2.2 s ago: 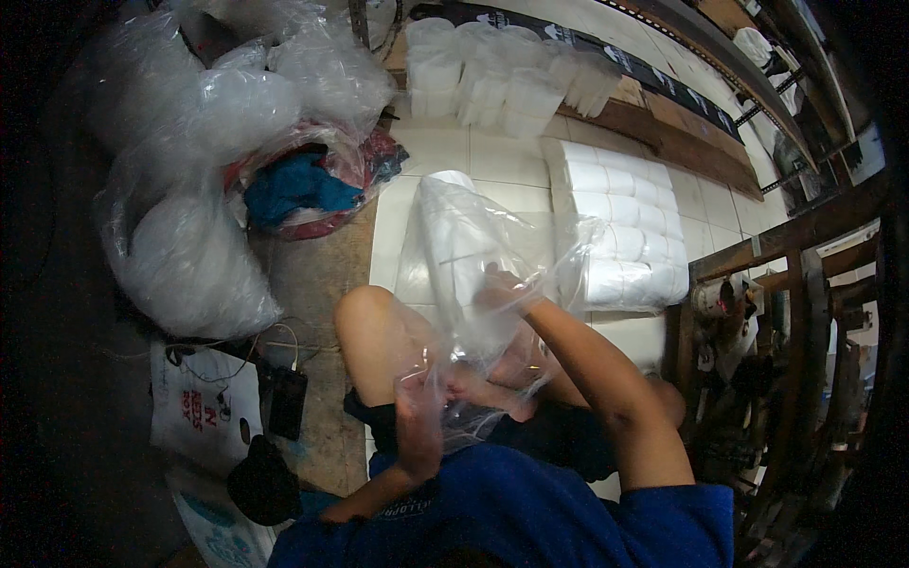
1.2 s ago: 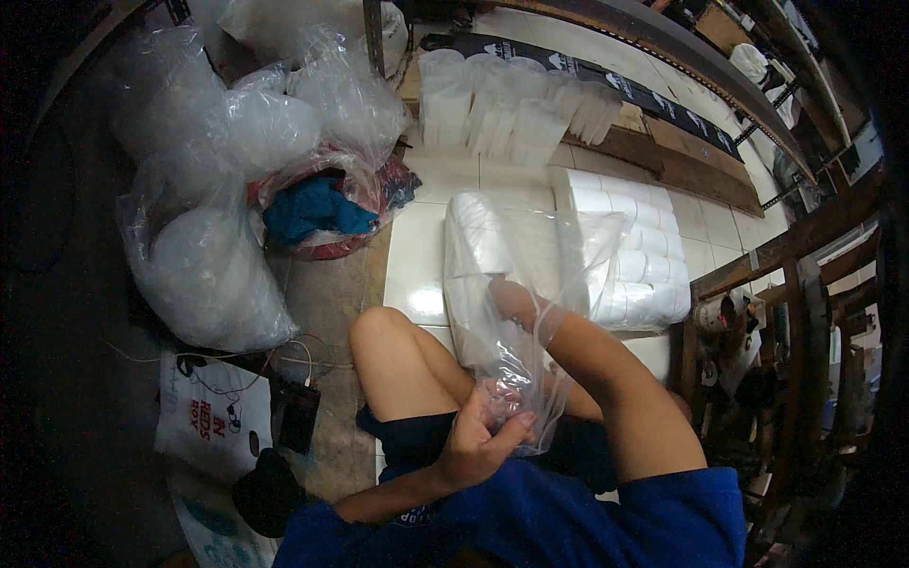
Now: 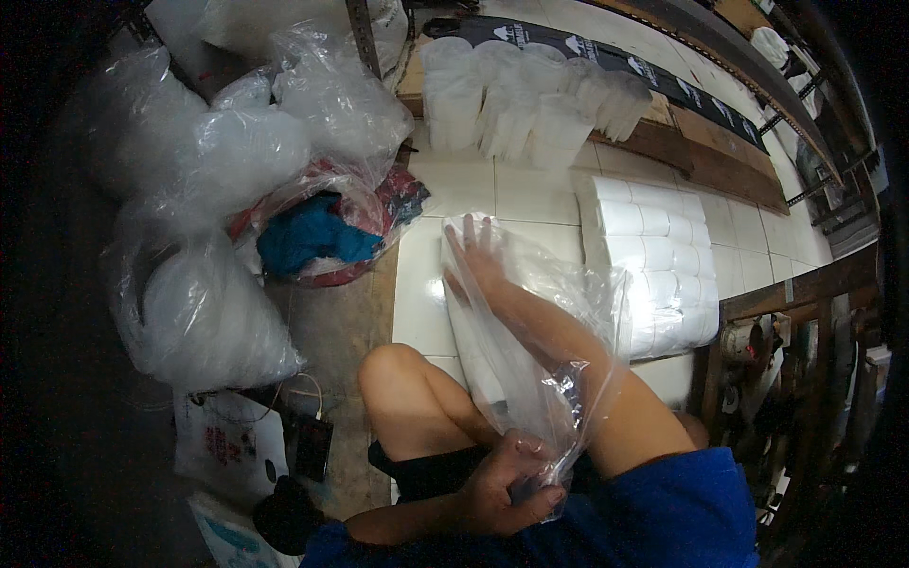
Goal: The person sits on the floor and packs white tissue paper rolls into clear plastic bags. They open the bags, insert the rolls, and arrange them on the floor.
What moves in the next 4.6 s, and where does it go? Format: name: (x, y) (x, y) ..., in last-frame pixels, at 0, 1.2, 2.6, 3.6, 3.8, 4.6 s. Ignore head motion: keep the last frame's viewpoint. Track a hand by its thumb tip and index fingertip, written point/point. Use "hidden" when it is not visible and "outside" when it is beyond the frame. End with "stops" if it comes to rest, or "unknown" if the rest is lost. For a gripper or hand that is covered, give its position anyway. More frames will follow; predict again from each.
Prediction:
large clear plastic bag: (533, 355) (502, 342) (574, 270) (617, 346) (617, 338) (567, 323)
white banded roll bundle: (483, 312) (495, 337) (524, 319) (509, 312) (506, 303) (515, 325)
left hand: (550, 495)/(551, 457) (418, 421)/(407, 414) (343, 217)/(359, 190) (516, 487)/(525, 412) (509, 467)/(511, 392) (483, 326)/(487, 264)
right hand: (446, 275)/(451, 230) (608, 169)/(600, 167) (714, 141)/(706, 138) (505, 321)/(509, 300) (498, 323)/(497, 299) (687, 203)/(701, 180)

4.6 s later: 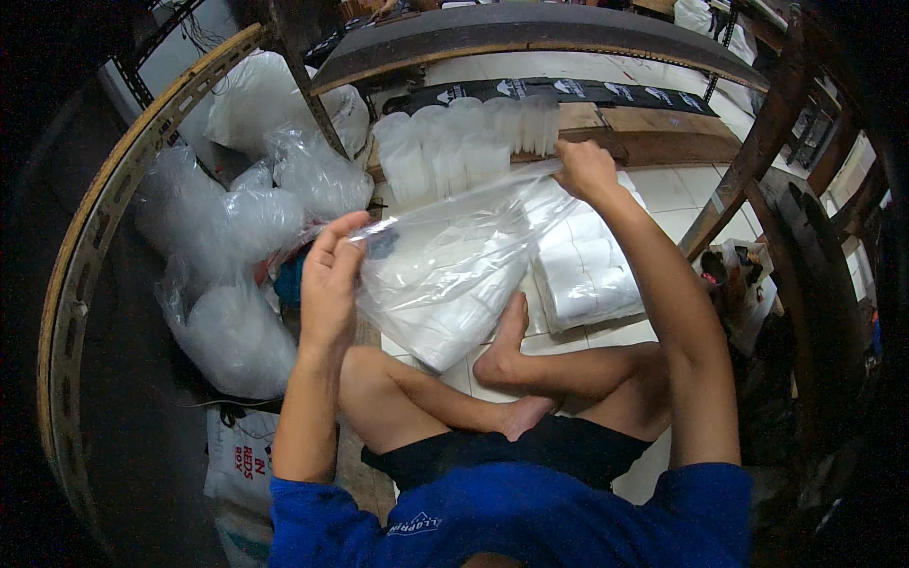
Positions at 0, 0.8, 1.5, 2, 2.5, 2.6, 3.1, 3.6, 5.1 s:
large clear plastic bag: (452, 263) (407, 182) (420, 218) (432, 225) (426, 239) (422, 241) (427, 220) (413, 214) hidden
white banded roll bundle: (462, 305) (410, 225) (450, 286) (450, 326) stops
white banded roll bundle: (487, 159) (487, 159) (487, 159) (487, 159) (487, 159) (487, 159) (498, 153) (537, 119) (291, 212)
left hand: (356, 237)/(361, 215) (296, 195)/(303, 184) (294, 250)/(298, 230) (304, 311)/(298, 297) (298, 309)/(294, 318) (304, 306)/(295, 315) (300, 291)/(300, 293) (299, 285)/(292, 276) (270, 271)/(325, 232)
right hand: (555, 167)/(562, 145) (505, 105)/(510, 103) (486, 89)/(493, 99) (514, 161)/(522, 149) (498, 168)/(471, 136) (501, 170)/(476, 138) (516, 168)/(514, 145) (574, 132)/(580, 121) (513, 141)/(465, 98)

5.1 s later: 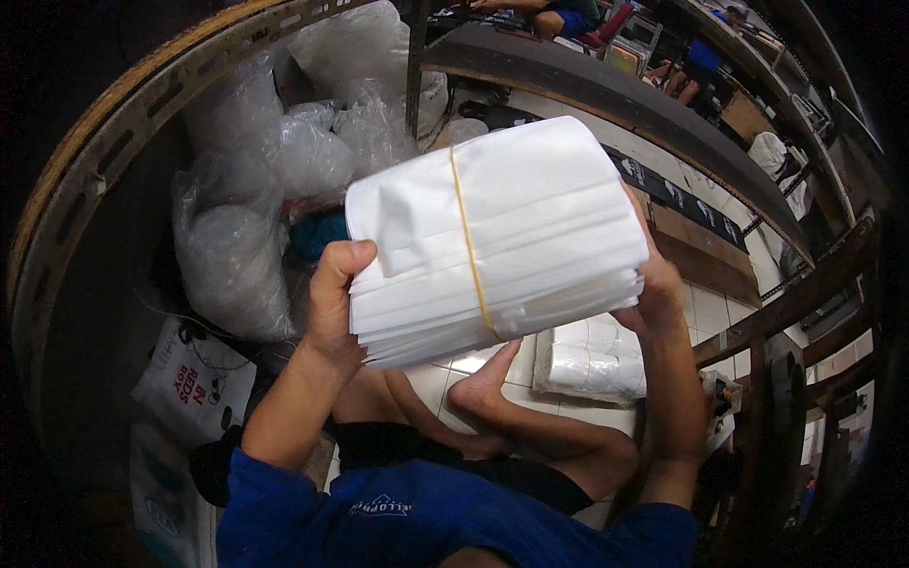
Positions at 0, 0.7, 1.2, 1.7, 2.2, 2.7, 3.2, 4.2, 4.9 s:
large clear plastic bag: hidden (433, 307) (437, 282) (464, 259) (473, 318) (465, 309) (465, 279) (473, 278) (476, 306)
white banded roll bundle: (494, 239) (512, 198) (546, 203) (497, 287) (484, 336) (483, 339) (475, 317) (461, 310) (456, 317)
left hand: (359, 246)/(420, 227) (478, 136)/(470, 108) (410, 220)/(401, 219) (450, 189)/(454, 195) (503, 237)/(511, 243) (473, 253)/(478, 264) (443, 185)/(451, 194) (418, 223)/(429, 235) (411, 245)/(422, 256)
right hand: (660, 261)/(604, 174) (599, 182)/(562, 180) (599, 205)/(607, 182) (518, 275)/(535, 223) (477, 284)/(487, 265) (471, 282)/(478, 276) (443, 301)/(471, 290) (421, 353)/(414, 297) (416, 367)/(404, 340)

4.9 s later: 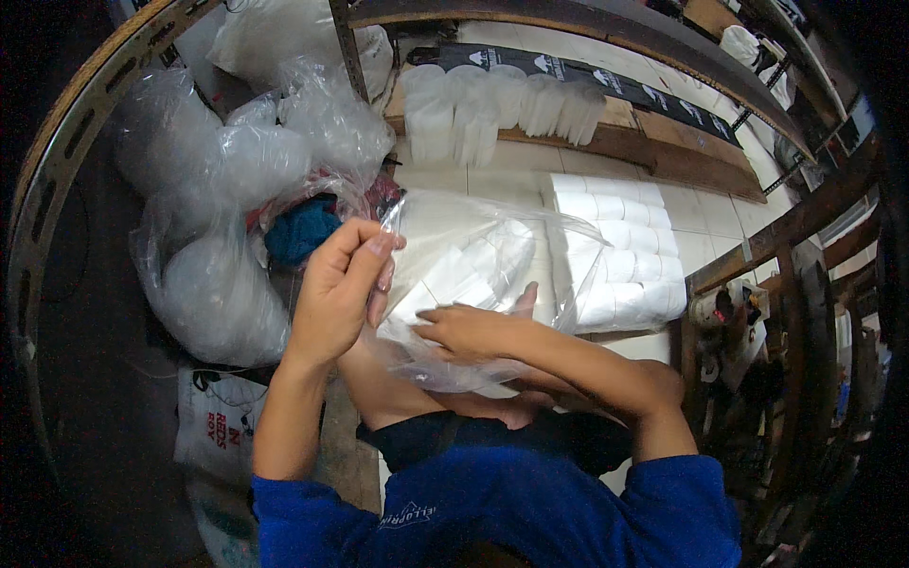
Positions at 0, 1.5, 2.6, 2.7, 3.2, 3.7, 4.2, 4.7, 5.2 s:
large clear plastic bag: (483, 291) (455, 218) (447, 184) (449, 182) (458, 249) (440, 260) (479, 262) (489, 263) (495, 252)
white banded roll bundle: (462, 284) (439, 306) stops
white banded roll bundle: (476, 136) (476, 136) (470, 134) (471, 137) (538, 105) (528, 212) (499, 239) (499, 250) (501, 251)
left hand: (384, 240)/(401, 247) (373, 292)/(385, 288) (406, 252)/(400, 200) (424, 252)/(417, 192) (437, 201)/(428, 199) (461, 118)/(470, 142) (519, 136)/(518, 157) (533, 140)/(530, 161) (545, 143)/(536, 159)
right hand: (433, 356)/(412, 329) (468, 131)/(487, 107) (473, 134)/(480, 109) (473, 139)/(478, 112) (583, 101)/(592, 74) (582, 244)/(598, 157) (525, 224)/(506, 176) (511, 214)/(505, 180) (504, 208)/(504, 189)

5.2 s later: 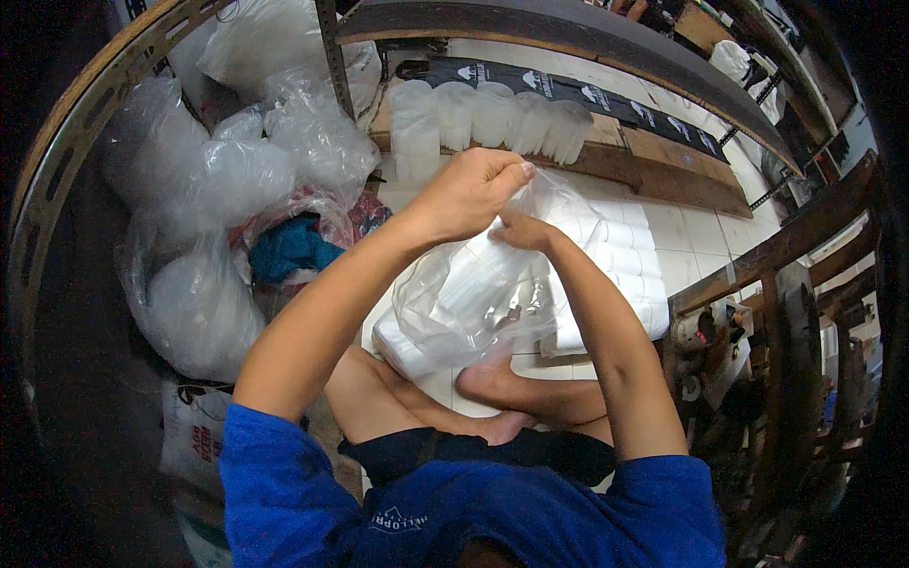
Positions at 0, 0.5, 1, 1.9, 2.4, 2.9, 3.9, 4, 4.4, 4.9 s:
large clear plastic bag: (476, 284) (491, 286) (488, 292) (511, 301) (522, 296) (540, 273) (577, 264) (576, 267) (538, 287) (516, 324)
white banded roll bundle: (483, 277) (481, 285) (466, 274) (464, 266) (513, 271) hidden hidden hidden (501, 282) (501, 282)
left hand: (530, 175)/(521, 190) (536, 181)/(530, 198) (509, 191)/(507, 203) (503, 201)/(493, 200) (552, 219)/(544, 206) (504, 283)/(512, 260) (526, 285)/(536, 256) (528, 286)/(539, 255) (440, 328)/(413, 278) (473, 348)/(443, 298)
right hand: (488, 231)/(489, 211) (491, 233)/(500, 213) (484, 230)/(495, 221) (489, 246)/(504, 233) (593, 257)/(589, 246) (585, 212)/(573, 208) (603, 214)/(589, 208) (608, 214)/(593, 207) (597, 226)/(579, 228) (598, 252)/(581, 254)

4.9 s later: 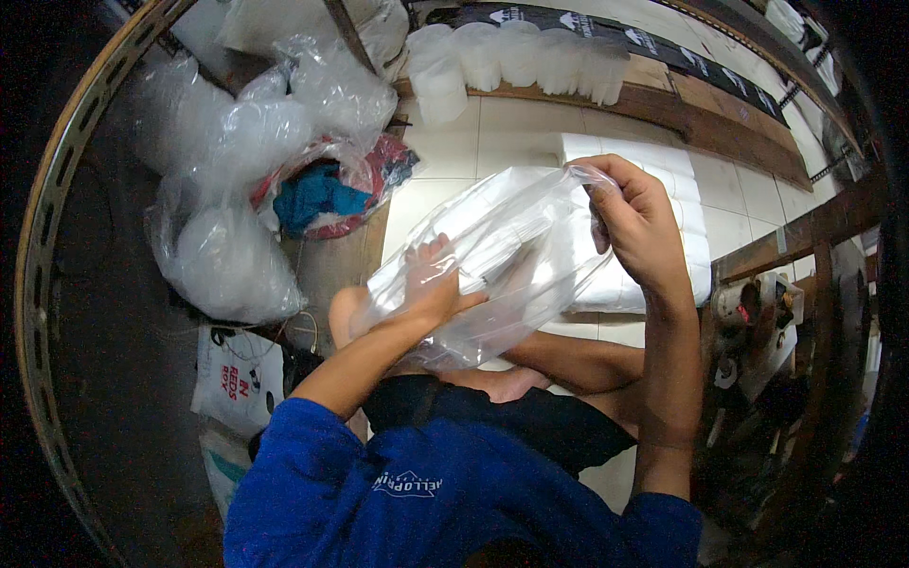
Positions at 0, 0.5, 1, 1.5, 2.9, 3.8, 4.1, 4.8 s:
large clear plastic bag: (483, 263) (471, 267) (471, 265) (461, 273) (459, 253) (460, 257) (417, 214) (400, 157)
white banded roll bundle: (419, 277) (417, 278) (416, 275) (401, 270) (389, 264) (389, 264) (365, 288) (344, 265)
white banded roll bundle: (500, 220) (500, 220) (500, 220) (500, 220) (515, 221) (465, 234) (451, 239) (447, 213)
left hand: (481, 295)/(451, 240) (477, 277)/(459, 232) (485, 272)/(467, 228) (468, 278)/(470, 243) (549, 240)/(554, 200) (370, 274)/(356, 241) (294, 174)/(307, 155) (245, 65)/(270, 51)
right hand: (586, 180)/(568, 183) (562, 181)/(545, 185) (552, 179)/(537, 183) (582, 172)/(568, 176) (554, 159)/(541, 162) (587, 147)/(582, 151) (626, 129)/(623, 142) (620, 14)/(607, 30)

